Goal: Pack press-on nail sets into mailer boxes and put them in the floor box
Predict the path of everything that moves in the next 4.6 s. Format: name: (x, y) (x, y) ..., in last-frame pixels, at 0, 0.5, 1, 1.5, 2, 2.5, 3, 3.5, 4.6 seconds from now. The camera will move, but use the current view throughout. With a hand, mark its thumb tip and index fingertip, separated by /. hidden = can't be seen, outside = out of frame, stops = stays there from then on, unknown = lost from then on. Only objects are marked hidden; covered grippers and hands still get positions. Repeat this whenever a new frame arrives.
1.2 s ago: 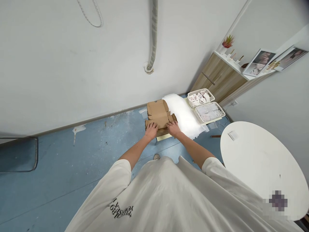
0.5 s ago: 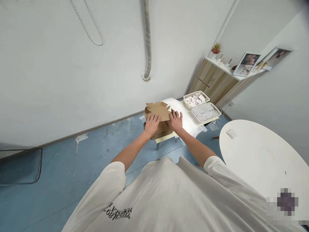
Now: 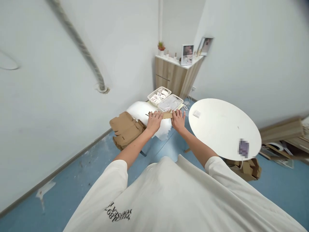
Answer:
brown cardboard mailer box: (166, 115) (220, 122) (223, 129) (223, 128) (225, 128) stops
left hand: (159, 120)/(164, 113) (212, 123)/(219, 118) (215, 133)/(222, 133) (212, 133)/(217, 134) (213, 133)/(218, 133) (219, 135)/(220, 133) (220, 134)/(221, 132) (219, 133)/(222, 131) (216, 128)/(219, 125)
right hand: (172, 118)/(173, 111) (225, 127)/(227, 121) (227, 142)/(229, 139) (225, 141)/(228, 139) (226, 139)/(230, 138) (231, 137)/(231, 138) (234, 130)/(232, 129) (232, 131)/(232, 130) (223, 135)/(229, 130)

